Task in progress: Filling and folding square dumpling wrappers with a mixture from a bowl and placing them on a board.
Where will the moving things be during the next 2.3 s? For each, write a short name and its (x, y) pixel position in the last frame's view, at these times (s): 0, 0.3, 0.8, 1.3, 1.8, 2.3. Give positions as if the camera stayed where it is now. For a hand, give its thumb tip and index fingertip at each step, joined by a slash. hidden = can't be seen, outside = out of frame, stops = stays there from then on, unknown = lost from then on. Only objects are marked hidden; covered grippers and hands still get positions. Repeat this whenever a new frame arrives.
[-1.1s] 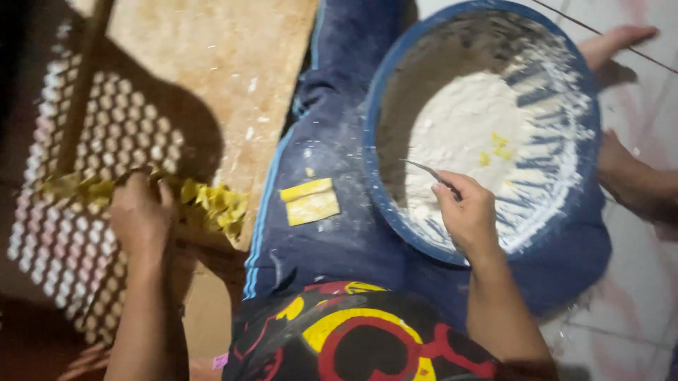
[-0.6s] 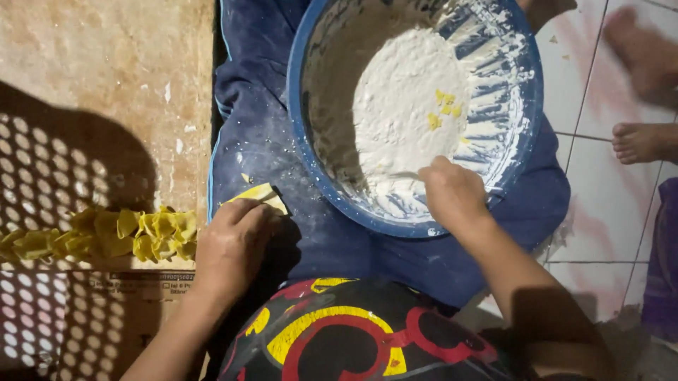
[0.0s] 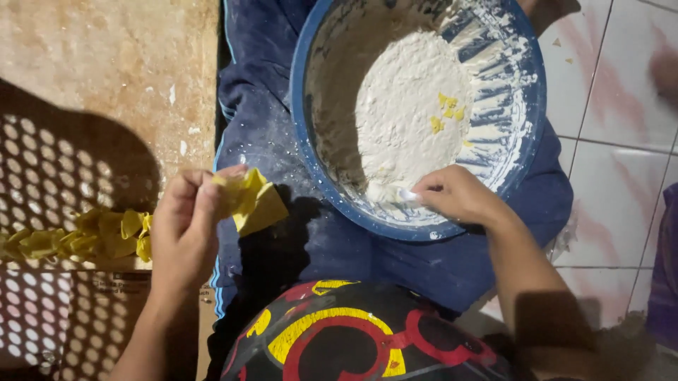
metal spoon: (406, 195) (375, 153) (383, 119) (392, 122) (383, 122) (339, 152)
yellow square dumpling wrapper: (239, 193) (291, 153) (358, 152) (350, 156) (343, 155) (320, 131)
left hand: (218, 185)/(228, 189) (301, 154)/(287, 137) (348, 177)/(368, 130) (357, 168)/(360, 140) (342, 171)/(350, 131) (282, 119)/(308, 117)
right hand: (423, 198)/(416, 198) (390, 173)/(384, 166) (364, 161)/(383, 131) (375, 152)/(390, 132) (378, 141)/(367, 137) (363, 164)/(357, 151)

